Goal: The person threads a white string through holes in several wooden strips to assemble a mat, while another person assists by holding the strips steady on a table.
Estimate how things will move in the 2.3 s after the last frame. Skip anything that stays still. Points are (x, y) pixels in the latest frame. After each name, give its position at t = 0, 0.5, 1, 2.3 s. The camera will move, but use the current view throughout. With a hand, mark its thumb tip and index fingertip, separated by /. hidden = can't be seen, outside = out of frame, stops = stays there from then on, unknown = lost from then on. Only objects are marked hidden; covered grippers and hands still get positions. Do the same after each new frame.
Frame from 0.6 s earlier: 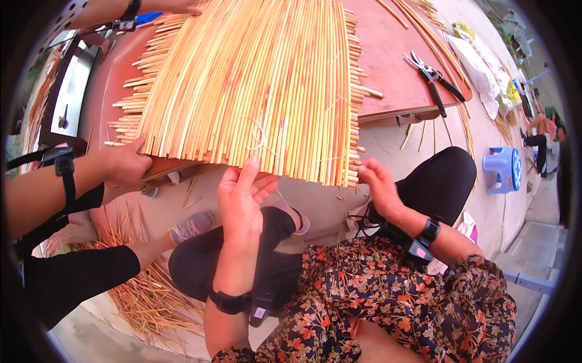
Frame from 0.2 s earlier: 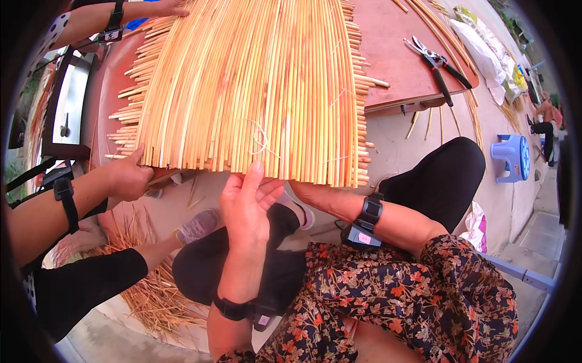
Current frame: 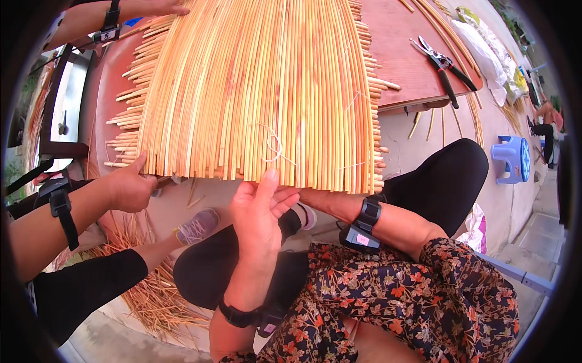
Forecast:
white string: (275, 148) (273, 147) (271, 151) (274, 168)
left hand: (269, 173)/(272, 176) (269, 171)/(273, 173) (267, 173)/(271, 175) (275, 186)/(271, 178)
right hand: (293, 175)/(288, 178) (302, 175)/(296, 176) (297, 176)/(289, 177) (303, 168)/(291, 169)

